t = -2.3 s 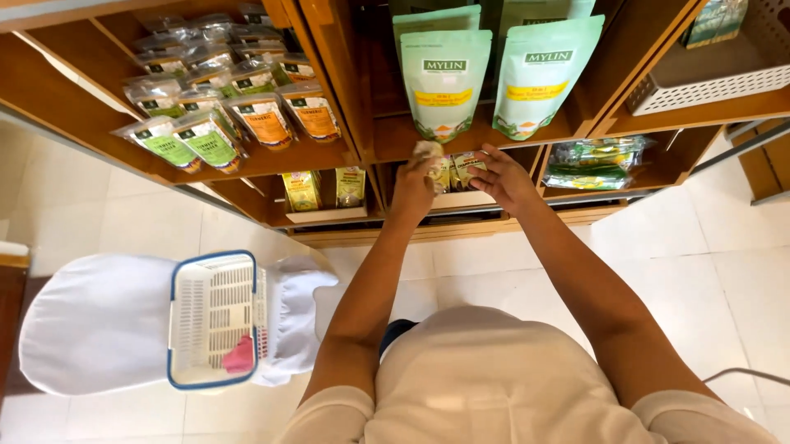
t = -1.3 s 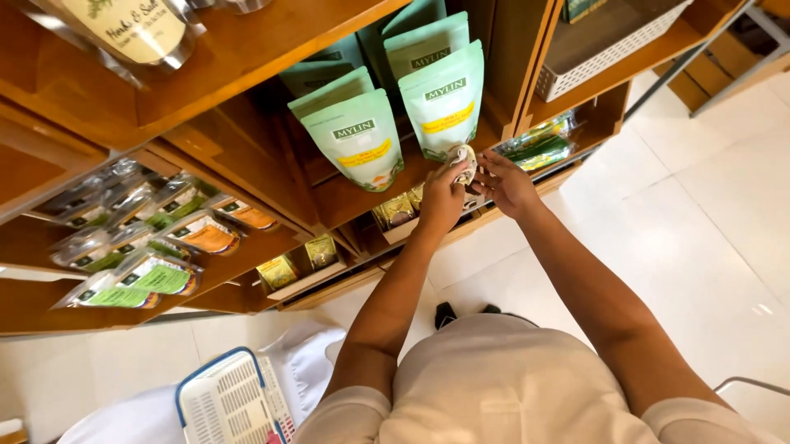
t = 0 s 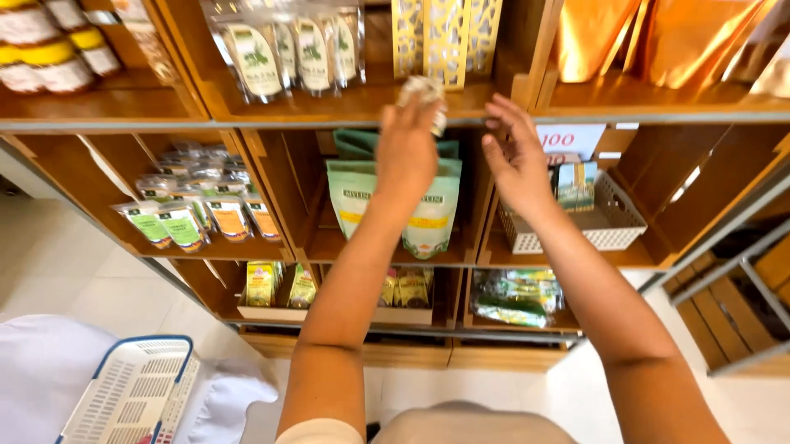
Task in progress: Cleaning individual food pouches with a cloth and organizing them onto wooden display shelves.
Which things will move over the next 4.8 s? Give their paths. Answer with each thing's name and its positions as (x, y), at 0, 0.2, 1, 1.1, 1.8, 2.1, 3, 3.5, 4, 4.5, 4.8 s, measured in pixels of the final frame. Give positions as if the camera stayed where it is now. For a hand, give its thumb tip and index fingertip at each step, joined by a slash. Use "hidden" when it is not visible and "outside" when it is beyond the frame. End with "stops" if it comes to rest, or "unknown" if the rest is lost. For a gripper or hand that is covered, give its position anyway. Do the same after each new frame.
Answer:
crumpled cream patterned cloth: (423, 99) (480, 108) (240, 101) (239, 105) (184, 121) (144, 116) (60, 116) outside (171, 121) (205, 195) (204, 300)
left hand: (424, 130)/(439, 99) (474, 137)/(492, 120) (248, 132)/(260, 117) (249, 136)/(258, 125) (199, 146)/(202, 120) (165, 143)/(164, 115) (75, 142)/(74, 111) (27, 144)/(20, 117) (180, 153)/(176, 127) (209, 220)/(207, 197) (191, 326)/(194, 295)
right hand: (486, 142)/(488, 107) (481, 142)/(489, 104) (312, 152)/(299, 111) (294, 150)/(283, 109) (260, 153)/(246, 122) (222, 161)/(206, 125) (97, 145)/(81, 111) (76, 152)/(56, 118) (174, 159)/(159, 126) (203, 233)/(213, 203) (232, 311)/(247, 287)

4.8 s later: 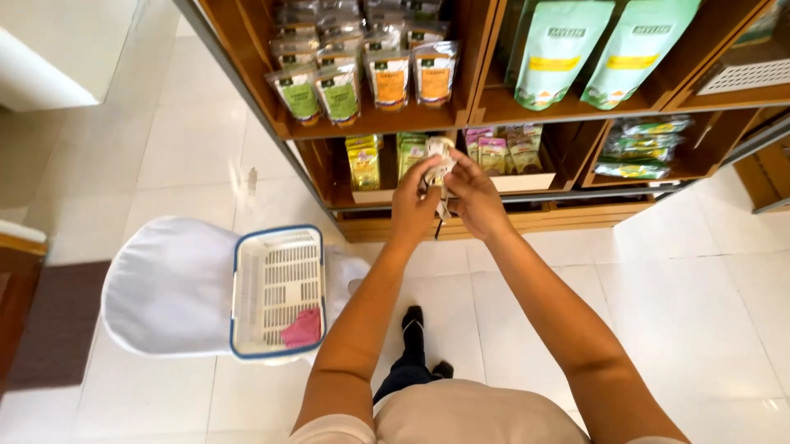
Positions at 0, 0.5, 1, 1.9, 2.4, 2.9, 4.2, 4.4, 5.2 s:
crumpled cream patterned cloth: (438, 162) (398, 247) (308, 290) (293, 300) (307, 316) (271, 323) stops
chair with white cover: (210, 290) (210, 290) (210, 290) (210, 290) (210, 290) (210, 290) (210, 290) (179, 289) (253, 303)
white plastic basket with blue rim: (279, 292) (279, 292) (279, 292) (279, 292) (279, 292) (279, 292) (279, 292) (274, 302) (334, 307)
left hand: (436, 187)/(440, 154) (392, 261)/(397, 243) (302, 305)/(309, 297) (288, 311)/(293, 299) (302, 319)/(309, 314) (246, 312)/(252, 307) (59, 303)/(78, 297) (49, 302)/(71, 296) (154, 299)/(168, 298)
right hand: (451, 175)/(453, 151) (406, 252)/(413, 233) (319, 295)/(328, 280) (300, 310)/(307, 298) (335, 321)/(339, 314) (323, 340)/(326, 335) (108, 308)/(128, 301) (90, 301)/(111, 296) (145, 311)/(164, 301)

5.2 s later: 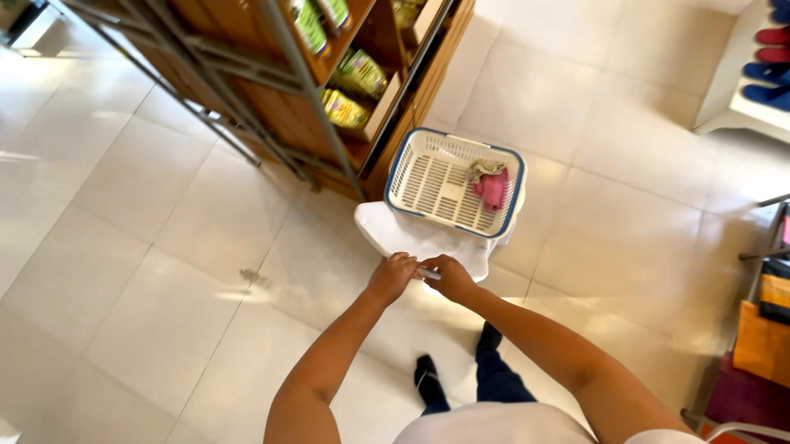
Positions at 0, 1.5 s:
chair with white cover: (426, 244) (455, 65)
white plastic basket with blue rim: (454, 184) (479, 26)
left hand: (418, 273)/(419, 267) (455, 49)/(461, 42)
right hand: (428, 282)/(423, 266) (482, 43)/(475, 36)

